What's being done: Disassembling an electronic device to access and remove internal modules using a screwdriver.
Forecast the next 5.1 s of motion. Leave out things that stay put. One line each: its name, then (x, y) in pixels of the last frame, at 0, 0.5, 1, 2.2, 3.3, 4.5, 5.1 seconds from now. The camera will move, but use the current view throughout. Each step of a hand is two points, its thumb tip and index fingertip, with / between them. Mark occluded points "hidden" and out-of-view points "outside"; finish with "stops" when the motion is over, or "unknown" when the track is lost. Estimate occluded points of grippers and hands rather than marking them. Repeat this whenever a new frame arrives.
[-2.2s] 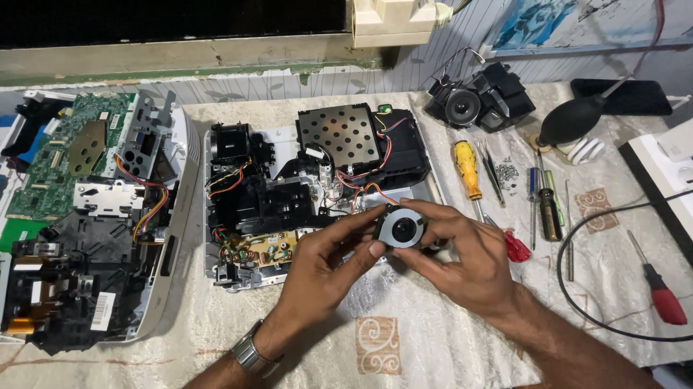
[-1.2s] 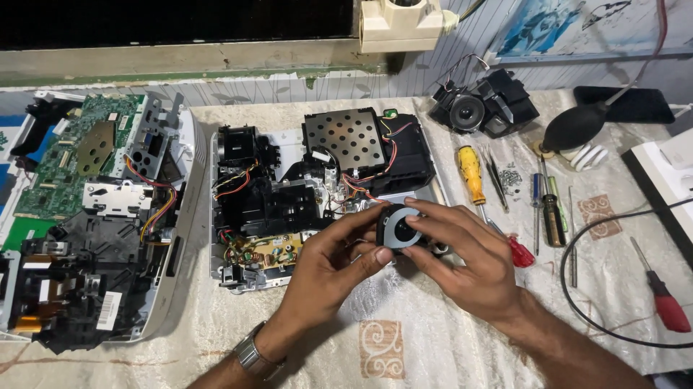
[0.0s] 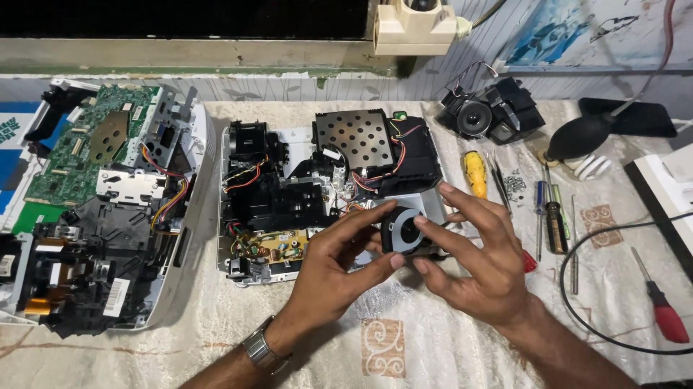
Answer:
small grey and black blower fan: (405, 230) (401, 229) (405, 232) (409, 237) (425, 230) (427, 236) (415, 242)
left hand: (400, 259)/(392, 202) (398, 258)/(389, 202) (389, 254)/(395, 209) (386, 245)/(394, 202) (399, 263)/(400, 218) (390, 255)/(400, 232) (394, 257)/(398, 236)
right hand: (415, 260)/(420, 223) (417, 271)/(414, 239) (411, 262)/(422, 215) (413, 263)/(429, 221) (419, 257)/(448, 207) (418, 264)/(448, 219) (409, 272)/(431, 221)

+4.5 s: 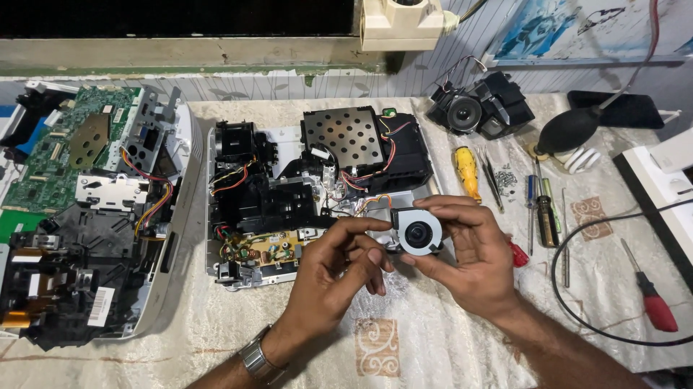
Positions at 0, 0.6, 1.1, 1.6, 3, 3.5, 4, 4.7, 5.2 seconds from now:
small grey and black blower fan: (417, 232) (405, 239) stops
left hand: (379, 253)/(389, 230) (384, 255)/(388, 233) (386, 254)/(383, 235) (386, 251)/(365, 235) (386, 255)/(382, 236) (385, 256)/(387, 229) (387, 257)/(382, 239) (386, 257)/(387, 233) (386, 255)/(384, 232)
right hand: (408, 262)/(437, 215) (400, 269)/(421, 218) stops

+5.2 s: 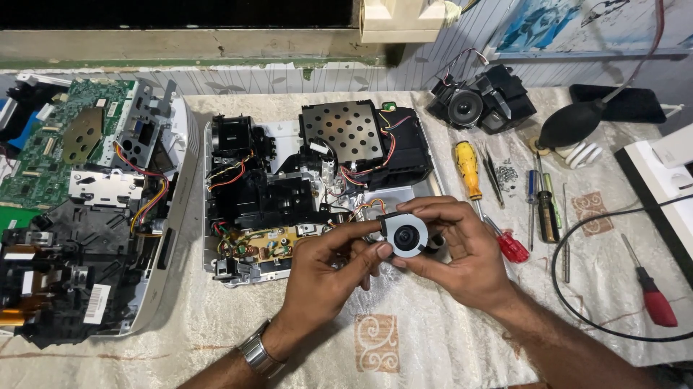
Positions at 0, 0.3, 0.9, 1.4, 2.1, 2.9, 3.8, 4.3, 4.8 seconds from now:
small grey and black blower fan: (405, 234) (405, 235) (404, 235) (405, 235) (410, 239) (410, 240) (409, 244) (407, 244) (391, 228)
left hand: (385, 252)/(383, 228) (386, 250)/(374, 236) (386, 254)/(386, 230) (387, 248)/(362, 238) (398, 259)/(391, 222) (398, 260)/(394, 222) (396, 258)/(395, 223) (392, 256)/(392, 220) (380, 242)/(378, 208)
right hand: (399, 265)/(420, 216) (399, 265)/(420, 216) (400, 265)/(420, 216) (400, 264)/(420, 215) (418, 245)/(418, 221) (418, 241)/(417, 221) (413, 245)/(406, 224) (424, 246)/(410, 223) (418, 252)/(402, 227)

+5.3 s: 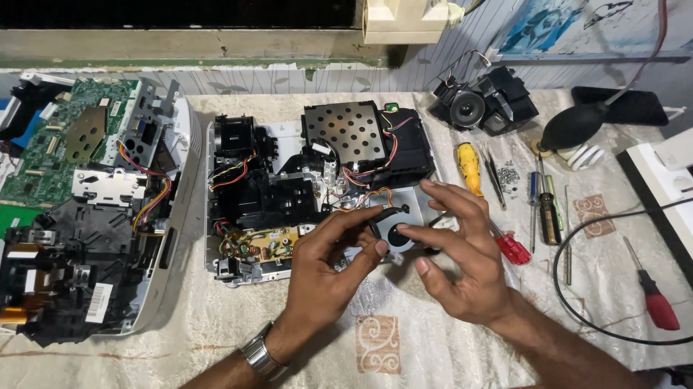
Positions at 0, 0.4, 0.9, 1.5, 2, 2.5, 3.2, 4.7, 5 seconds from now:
small grey and black blower fan: (394, 230) (392, 229) (396, 230) (394, 228) (400, 233) (433, 229) (583, 111) (509, 78) (508, 74)
left hand: (382, 244)/(379, 208) (380, 243)/(379, 207) (381, 243)/(380, 210) (382, 242)/(381, 208) (383, 245)/(383, 210) (385, 249)/(384, 204) (393, 254)/(399, 238) (390, 261)/(400, 252) (390, 264)/(403, 257)
right hand: (419, 260)/(404, 229) (423, 260)/(421, 248) (417, 265)/(409, 251) (412, 270)/(401, 244) (408, 261)/(422, 215) (423, 255)/(437, 202) (553, 129)/(605, 104) (491, 92)/(533, 72) (490, 108)/(535, 95)

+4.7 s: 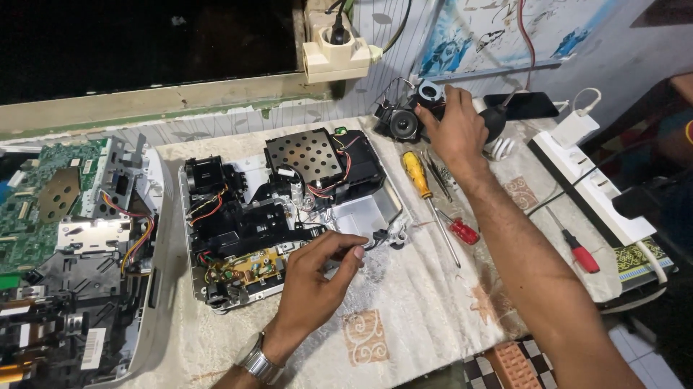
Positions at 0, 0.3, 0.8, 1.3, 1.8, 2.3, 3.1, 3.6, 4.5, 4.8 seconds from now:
yellow-handled screwdriver: (422, 186) (422, 186) (422, 186) (422, 186) (422, 186) (425, 179) (436, 78) (311, 135) (302, 149) (303, 147)
left hand: (360, 250)/(367, 243) (360, 251)/(370, 245) (388, 285)/(366, 297) (390, 278)/(372, 290) (390, 275)/(365, 289) (389, 274)/(360, 293) (308, 223)/(315, 217) (295, 208)/(291, 187) (293, 222)/(300, 207) (298, 221)/(302, 206)
right hand: (419, 107)/(447, 87) (419, 118)/(451, 104) (356, 371)/(326, 360) (370, 164)/(367, 149) (438, 213)/(450, 213) (439, 196)/(446, 198) (415, 136)/(423, 97) (298, 180)/(303, 114) (289, 161)/(286, 111) (289, 158)/(288, 107)

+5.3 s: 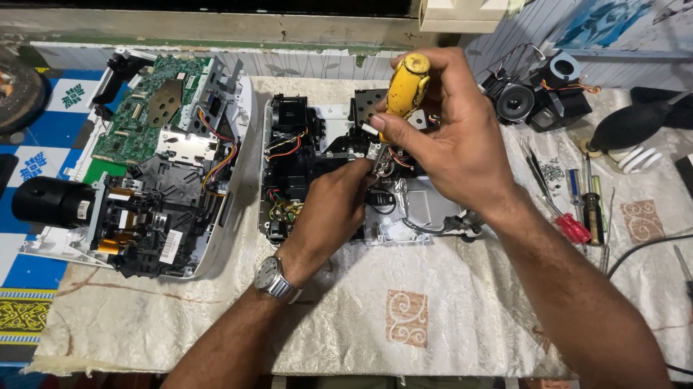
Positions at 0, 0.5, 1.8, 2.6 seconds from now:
yellow-handled screwdriver: (398, 106) (389, 129) (375, 113) (371, 111)
left hand: (360, 189)/(372, 176) (373, 178)/(375, 174) (370, 175)/(372, 161) (368, 170)/(369, 158)
right hand: (375, 119)/(400, 66) (378, 147)/(366, 105) (376, 129)/(359, 99) (368, 161)/(360, 135)

